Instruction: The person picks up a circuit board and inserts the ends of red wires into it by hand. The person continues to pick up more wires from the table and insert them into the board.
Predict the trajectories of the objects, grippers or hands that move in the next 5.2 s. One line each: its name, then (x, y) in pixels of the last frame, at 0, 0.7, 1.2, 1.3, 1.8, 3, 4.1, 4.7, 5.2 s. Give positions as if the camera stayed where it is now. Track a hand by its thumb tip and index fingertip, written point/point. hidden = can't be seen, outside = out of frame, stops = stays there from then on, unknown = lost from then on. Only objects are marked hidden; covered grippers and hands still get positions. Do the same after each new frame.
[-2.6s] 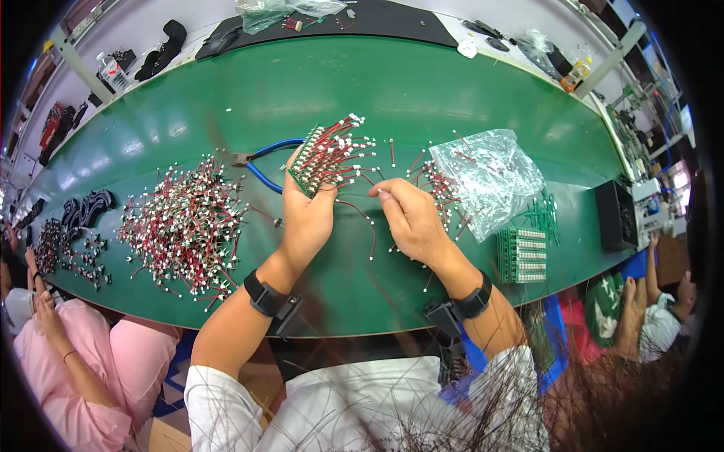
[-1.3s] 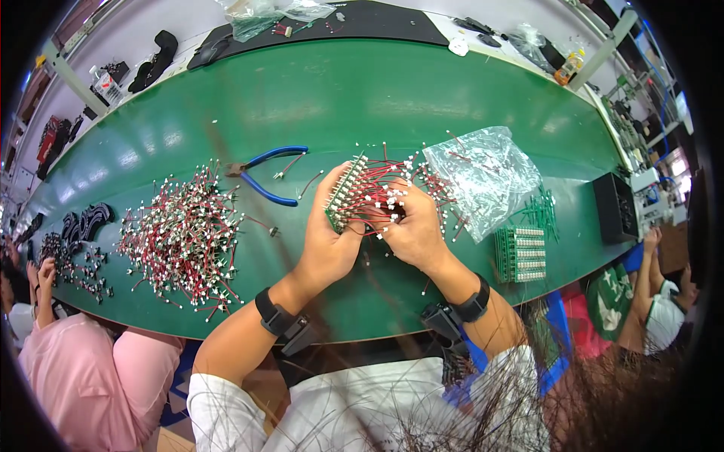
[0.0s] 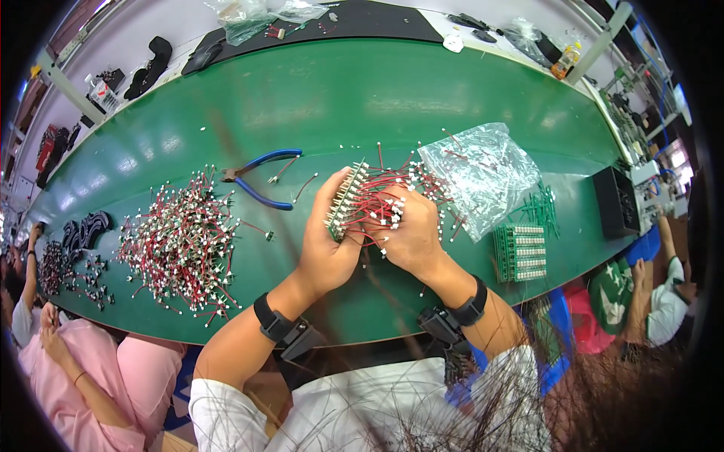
green circuit board with red wires: (347, 201) (345, 202) (347, 202) (347, 203) (346, 202) (325, 188) (340, 198) stops
left hand: (363, 222)/(347, 170) (363, 221)/(344, 167) (367, 224)/(346, 169) (369, 226)/(347, 169) (361, 226)/(345, 168) (352, 207)/(326, 161) (362, 221)/(336, 166) (356, 228)/(341, 168) (370, 226)/(339, 167)

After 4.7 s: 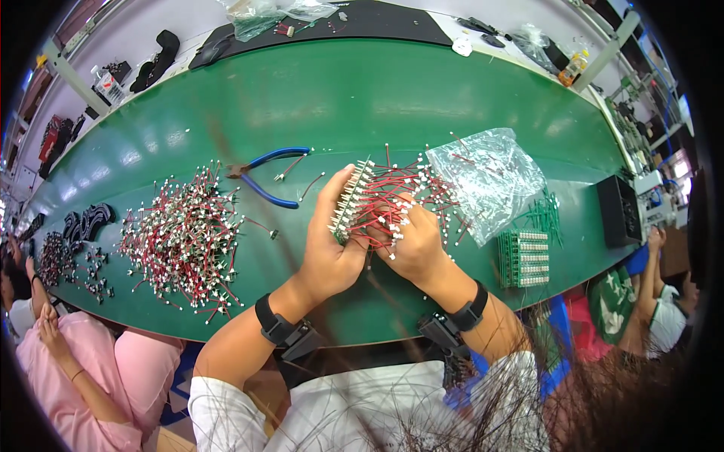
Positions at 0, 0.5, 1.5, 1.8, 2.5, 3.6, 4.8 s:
green circuit board with red wires: (352, 200) (353, 199) (322, 170) (323, 175) (348, 178) (359, 183) (360, 181)
left hand: (362, 230)/(349, 168) (376, 227)/(347, 167) (336, 197)/(334, 167) (336, 195)/(333, 168) (358, 202)/(361, 184) (363, 208)/(367, 191) (364, 213)/(368, 195)
right hand: (371, 226)/(376, 211) (371, 225)/(372, 209) (402, 188)/(399, 174) (404, 187)/(392, 173) (378, 200)/(379, 192) (377, 205)/(373, 201) (377, 204)/(374, 194)

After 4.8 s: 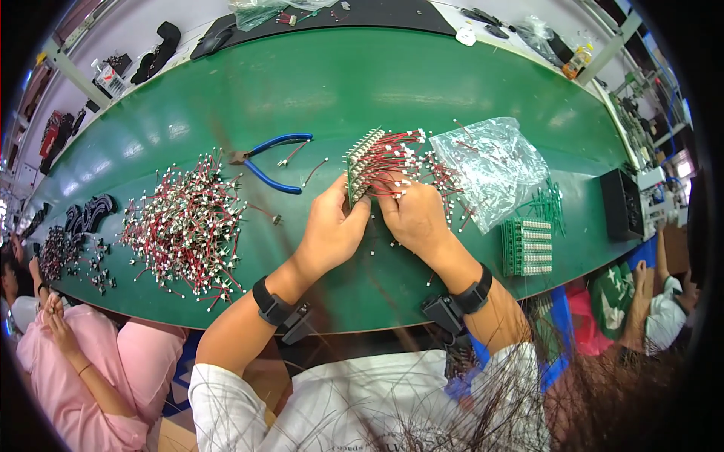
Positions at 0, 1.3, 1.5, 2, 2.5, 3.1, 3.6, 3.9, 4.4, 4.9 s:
green circuit board with red wires: (363, 166) (347, 160) (357, 166) (367, 169) (376, 171) (377, 173) (376, 172) (366, 168) (372, 171) (378, 171)
red wire with white connector: hidden (381, 190) (383, 187) (392, 187) (403, 190) (402, 192) (401, 192) (386, 185) (400, 181) (409, 187)
left hand: (368, 199)/(372, 180) (358, 184)/(358, 159) (363, 192)/(365, 162) (368, 201)/(366, 161) (367, 208)/(366, 162) (366, 209)/(365, 164) (365, 208)/(366, 166) (366, 195)/(369, 161) (367, 204)/(368, 167) (365, 206)/(368, 163)

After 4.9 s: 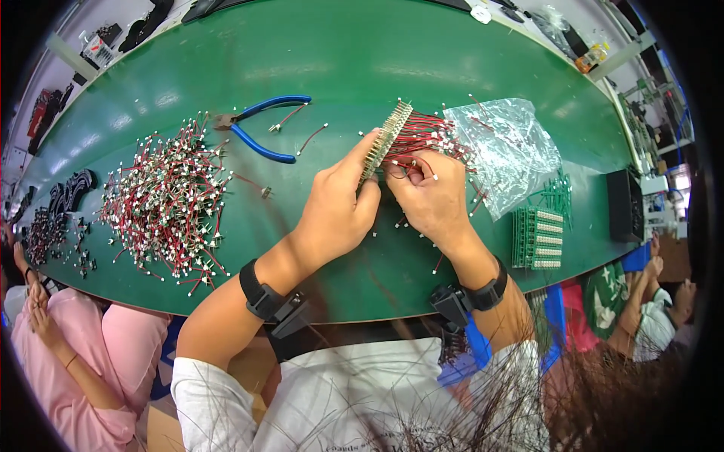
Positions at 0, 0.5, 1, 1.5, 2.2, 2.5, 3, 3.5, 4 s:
green circuit board with red wires: (385, 141) (368, 132) (346, 122) (364, 131) (371, 135) (373, 136) (378, 138) stops
red wire with white connector: (419, 162) (387, 157) hidden hidden hidden hidden hidden hidden hidden
red wire with white connector: hidden hidden (367, 179) (387, 153) (398, 152) (397, 149) (408, 153) stops
left hand: (367, 180)/(374, 131) (362, 164)/(370, 131) (349, 150)/(355, 122) (364, 162)/(369, 128) (370, 169)/(371, 128) (370, 169)/(371, 130) (371, 178)/(370, 130) (370, 181)/(373, 131) (365, 182)/(369, 129)
right hand: (389, 165)/(393, 159) (391, 157)/(392, 150) (384, 168)/(374, 166) (380, 164)/(385, 155) (381, 164)/(384, 157) (384, 165)/(386, 157) (384, 168)/(388, 161) stops

